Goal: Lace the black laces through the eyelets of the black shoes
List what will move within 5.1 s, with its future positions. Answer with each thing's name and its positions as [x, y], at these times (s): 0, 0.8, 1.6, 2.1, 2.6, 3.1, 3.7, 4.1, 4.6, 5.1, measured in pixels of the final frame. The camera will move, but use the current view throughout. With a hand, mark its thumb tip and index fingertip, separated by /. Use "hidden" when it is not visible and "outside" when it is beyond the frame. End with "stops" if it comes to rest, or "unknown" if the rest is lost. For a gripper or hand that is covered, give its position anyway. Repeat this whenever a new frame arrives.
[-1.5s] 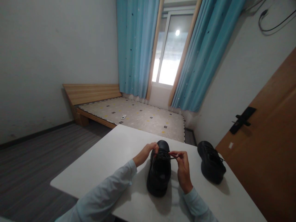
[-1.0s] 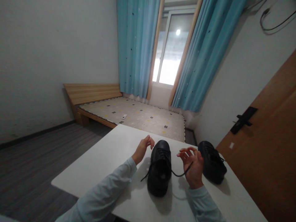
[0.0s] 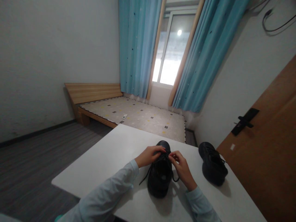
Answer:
right hand: [169, 156]/[169, 157] [173, 152]/[173, 151] [170, 153]/[170, 156] [170, 155]/[172, 150] [171, 154]/[173, 153] [171, 159]/[173, 160] [178, 157]/[180, 158] [182, 152]/[184, 153] [181, 151]/[183, 151] [182, 150]/[184, 150]

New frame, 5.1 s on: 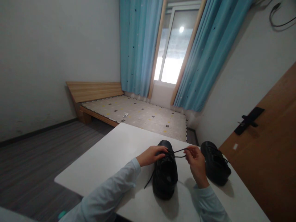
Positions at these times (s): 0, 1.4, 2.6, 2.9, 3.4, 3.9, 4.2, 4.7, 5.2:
black shoelace: [175, 154] [167, 156] [165, 155] [166, 156] [166, 155] [164, 153] [163, 154] [163, 151] [163, 149]
left hand: [165, 156]/[169, 154] [167, 158]/[165, 155] [166, 152]/[164, 151] [167, 156]/[164, 156] [167, 153]/[165, 151] [164, 150]/[162, 144] [163, 157]/[163, 152] [162, 152]/[163, 148] [157, 142]/[156, 138]
right hand: [184, 150]/[187, 150] [166, 164]/[168, 149] [166, 163]/[168, 149] [167, 164]/[168, 149] [168, 164]/[168, 149] stops

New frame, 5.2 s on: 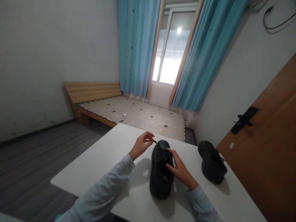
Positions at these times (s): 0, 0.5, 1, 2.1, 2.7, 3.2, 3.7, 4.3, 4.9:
black shoelace: [160, 148] [162, 152] [169, 156] [170, 154] [171, 154] stops
left hand: [154, 141]/[154, 138] [159, 146]/[160, 148] [161, 154]/[163, 149] [161, 155]/[164, 151] [159, 152]/[165, 151] [156, 151]/[164, 151] stops
right hand: [167, 163]/[166, 149] [170, 156]/[170, 148] [170, 155]/[171, 154] [171, 150]/[171, 154] [174, 151]/[175, 147] [176, 150]/[177, 148] [176, 154]/[175, 153] [174, 155]/[177, 158] [181, 155]/[183, 157]

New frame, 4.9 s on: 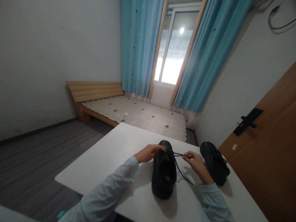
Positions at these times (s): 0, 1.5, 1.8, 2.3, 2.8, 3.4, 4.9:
black shoelace: [175, 155] [168, 154] [167, 154] [166, 154] [166, 154] [165, 153] [162, 149]
left hand: [157, 152]/[166, 152] [163, 154]/[165, 151] [164, 154]/[162, 153] [162, 150]/[161, 151] [163, 151]/[162, 151] [163, 149]/[160, 147] [153, 140]/[152, 137]
right hand: [183, 156]/[185, 158] [169, 164]/[170, 149] stops

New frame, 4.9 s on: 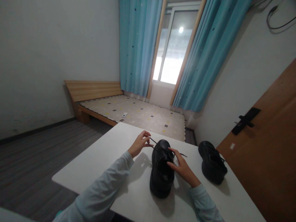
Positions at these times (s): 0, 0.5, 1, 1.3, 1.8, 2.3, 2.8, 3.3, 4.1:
black shoelace: [160, 147] [160, 147] [160, 146] [163, 154] [166, 155] [171, 155] stops
left hand: [151, 138]/[150, 136] [152, 137]/[150, 136] [153, 137]/[151, 136] [158, 154]/[160, 152] [160, 152]/[161, 155] [161, 155]/[164, 146] [160, 155]/[164, 147] [160, 155]/[164, 148] [160, 152]/[164, 148]
right hand: [168, 162]/[169, 149] [168, 162]/[169, 149] [168, 162]/[169, 149] [168, 162]/[170, 149] [175, 153]/[171, 153] [172, 153]/[172, 153] [170, 151]/[172, 152] [171, 149]/[173, 151] [173, 152]/[171, 149]

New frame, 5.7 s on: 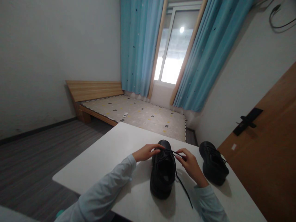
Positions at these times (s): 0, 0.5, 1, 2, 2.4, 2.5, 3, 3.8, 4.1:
black shoelace: [174, 154] [174, 153] [175, 152] [176, 152] [176, 159] [176, 160] [173, 156] [172, 155] [171, 154]
left hand: [160, 151]/[165, 148] [160, 151]/[164, 149] [161, 151]/[165, 149] [160, 151]/[164, 149] [160, 152]/[164, 147] [160, 152]/[162, 147] [160, 150]/[159, 150] [162, 152]/[159, 150] [162, 149]/[159, 146]
right hand: [176, 155]/[176, 154] [180, 153]/[181, 154] [187, 149]/[187, 150] [187, 149]/[189, 151] [179, 166]/[173, 152] [180, 165]/[174, 149] [169, 163]/[170, 149] stops

